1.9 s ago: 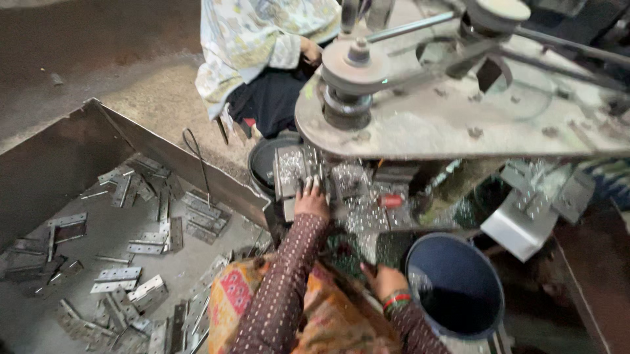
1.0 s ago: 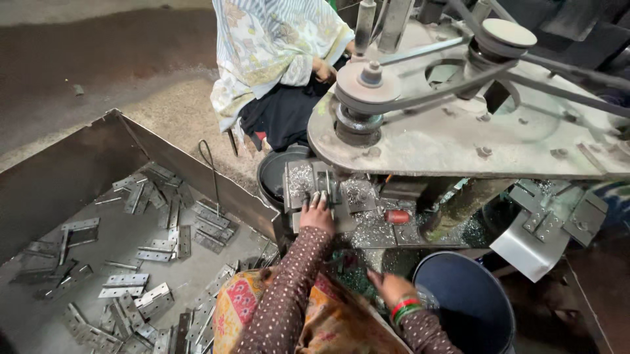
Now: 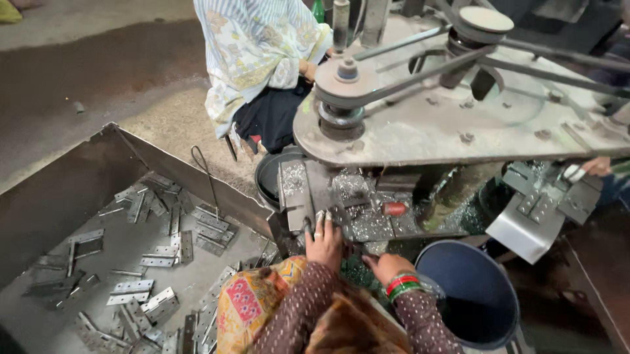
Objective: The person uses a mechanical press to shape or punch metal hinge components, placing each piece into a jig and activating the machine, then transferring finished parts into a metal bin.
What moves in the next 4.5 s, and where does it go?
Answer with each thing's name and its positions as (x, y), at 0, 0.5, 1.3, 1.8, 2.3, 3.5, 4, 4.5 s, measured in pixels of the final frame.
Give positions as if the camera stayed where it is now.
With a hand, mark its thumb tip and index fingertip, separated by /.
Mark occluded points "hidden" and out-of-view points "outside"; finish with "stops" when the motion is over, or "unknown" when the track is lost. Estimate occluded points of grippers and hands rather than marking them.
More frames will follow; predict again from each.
dark press lever handle: (367, 258) (366, 257) (369, 256) (376, 273) (370, 273) (371, 257) (386, 269) (382, 257)
steel butt hinge: (329, 215) (305, 207) (325, 197) (323, 190) (324, 186) (317, 171) (321, 174) (321, 174)
left hand: (338, 236)/(334, 223) (331, 207)/(321, 198) (336, 216)/(330, 209) (336, 210)/(330, 204) (332, 209)/(327, 206) (330, 204)/(326, 201) (312, 228)/(309, 216) (199, 347)/(193, 338)
right hand: (363, 256)/(380, 269) (363, 259)/(381, 271) (366, 257)/(384, 268) (373, 270)/(385, 276) (367, 271)/(385, 280) (369, 257)/(389, 267) (380, 267)/(399, 277) (379, 257)/(399, 260)

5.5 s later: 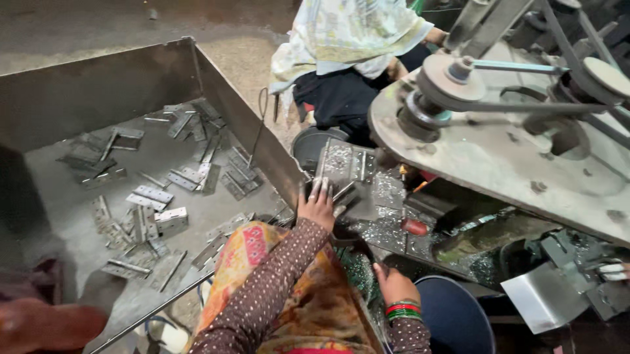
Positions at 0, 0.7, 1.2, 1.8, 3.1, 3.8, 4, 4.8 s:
dark press lever handle: (377, 265) (375, 268) (378, 266) (369, 279) (371, 279) (371, 274) (374, 265) (379, 269)
steel butt hinge: (337, 195) (355, 189) (356, 182) (357, 180) (358, 171) (359, 164) (356, 183) (356, 195)
left hand: (341, 205)/(329, 186) (358, 210)/(356, 202) (362, 209)/(356, 206) (358, 211)/(356, 203) (361, 197)/(356, 194) (359, 193)/(357, 187) (360, 219)/(356, 214) (361, 214)/(358, 205)
right hand: (378, 266)/(390, 277) (375, 267)/(389, 281) (377, 263)/(386, 276) (369, 278)/(376, 286) (369, 276)/(380, 284) (369, 273)/(381, 290) (372, 264)/(387, 276) (378, 269)/(390, 276)

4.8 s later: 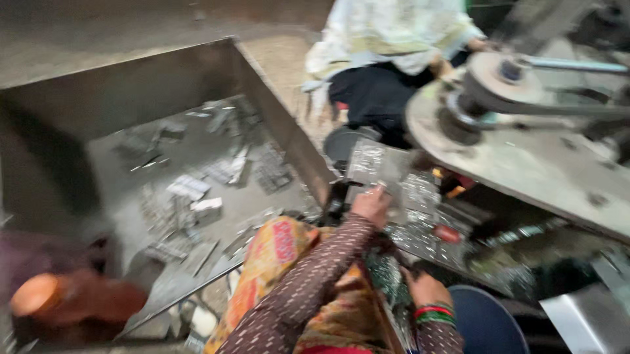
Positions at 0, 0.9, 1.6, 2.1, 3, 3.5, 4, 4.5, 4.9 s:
dark press lever handle: (406, 268) (391, 291) (400, 281) (397, 281) (404, 273) (403, 279) (405, 265) (413, 273) (403, 268)
steel butt hinge: (386, 192) (388, 187) (390, 174) (396, 167) stops
shiny steel butt hinge: (207, 208) (207, 208) (207, 208) (207, 208) (207, 208) (207, 208) (198, 214) (207, 226) (346, 166)
left hand: (390, 211)/(388, 202) (394, 211)/(389, 191) (389, 205)/(389, 197) (393, 194)/(388, 189) (396, 196)/(392, 188) (391, 196)/(392, 188) (190, 200)/(186, 202) (208, 234)/(200, 229) (338, 189)/(338, 173)
right hand: (404, 268)/(417, 277) (393, 281)/(401, 293) (398, 280)/(404, 289) (394, 280)/(406, 295) (405, 269)/(416, 281) (396, 275)/(406, 293) (398, 252)/(404, 267) (407, 260)/(413, 269) (403, 266)/(412, 277)

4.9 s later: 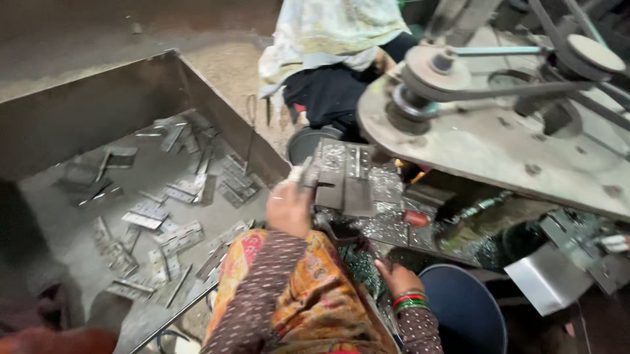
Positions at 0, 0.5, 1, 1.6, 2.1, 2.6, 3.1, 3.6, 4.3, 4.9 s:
shiny steel butt hinge: (308, 175) (355, 203) (355, 180) (356, 172) (354, 171) (357, 165) (354, 161) (355, 206) (343, 190) (354, 186)
left hand: (304, 198)/(302, 182) (371, 233)/(360, 209) (363, 208)/(358, 193) (362, 196)/(357, 192) (356, 201)/(355, 198) (356, 197)/(356, 191) (358, 193)/(356, 185) (355, 226)/(356, 215) (359, 212)/(341, 190) (360, 208)/(355, 196)
right hand: (379, 261)/(390, 270) (378, 260)/(391, 270) (378, 265)/(390, 275) (379, 263)/(395, 277) (380, 261)/(396, 275) (376, 269)/(390, 277) (375, 278)/(384, 283) (376, 262)/(393, 276) stops

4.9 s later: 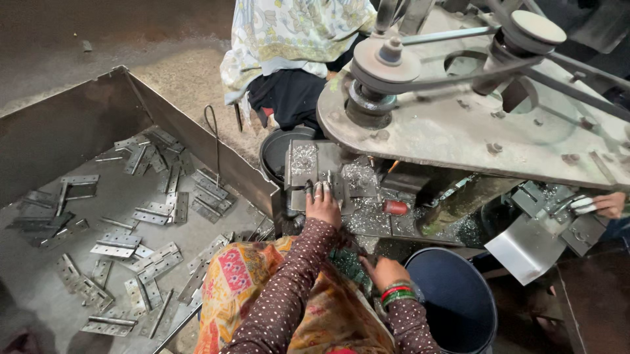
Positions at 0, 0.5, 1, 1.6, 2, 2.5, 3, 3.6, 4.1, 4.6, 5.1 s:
dark press lever handle: (363, 260) (366, 249) (365, 269) (367, 275) (367, 269) (367, 257) (373, 267) (375, 260) (371, 259) (364, 262) (363, 261)
shiny steel butt hinge: (328, 184) (329, 182) (332, 179) (332, 175) (331, 168) (328, 164) stops
steel butt hinge: (159, 263) (159, 263) (159, 263) (159, 263) (159, 263) (159, 263) (159, 263) (162, 263) (166, 262) (249, 195) (322, 196)
left hand: (338, 205)/(331, 194) (339, 201)/(332, 196) (340, 205)/(336, 195) (335, 211)/(335, 200) (335, 195)/(331, 189) (333, 195)/(333, 188) (327, 194)/(322, 188) (169, 266)/(167, 251) (170, 267)/(171, 259) (238, 222)/(242, 205) (322, 212)/(303, 188)
right hand: (361, 260)/(378, 267) (363, 250)/(376, 258) (363, 266)/(377, 272) (364, 271)/(374, 274) (363, 266)/(380, 276) (365, 258)/(381, 270) (369, 267)/(382, 269) (371, 262)/(391, 267) (368, 259)/(384, 267) (361, 261)/(379, 272) (360, 261)/(377, 272)

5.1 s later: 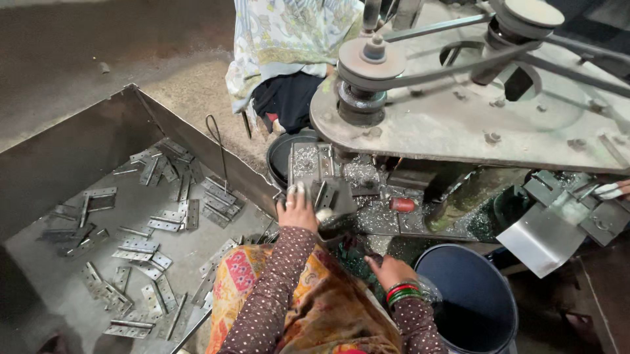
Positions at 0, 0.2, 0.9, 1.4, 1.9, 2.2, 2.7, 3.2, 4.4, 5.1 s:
dark press lever handle: (371, 259) (369, 258) (374, 272) (376, 254) (374, 250) (374, 269) (375, 263) (373, 250) (376, 261) (370, 249)
steel butt hinge: (324, 195) (326, 201) (331, 180) (334, 177) (333, 173) (332, 170) (332, 170) (332, 169) (334, 169) (329, 164)
left hand: (327, 211)/(306, 189) (345, 225)/(330, 212) (341, 203)/(336, 193) (344, 203)/(339, 196) (341, 196)/(337, 191) (341, 204)/(338, 197) (339, 197)/(336, 189) (341, 194)/(336, 190) (342, 195)/(338, 188) (335, 197)/(334, 192)

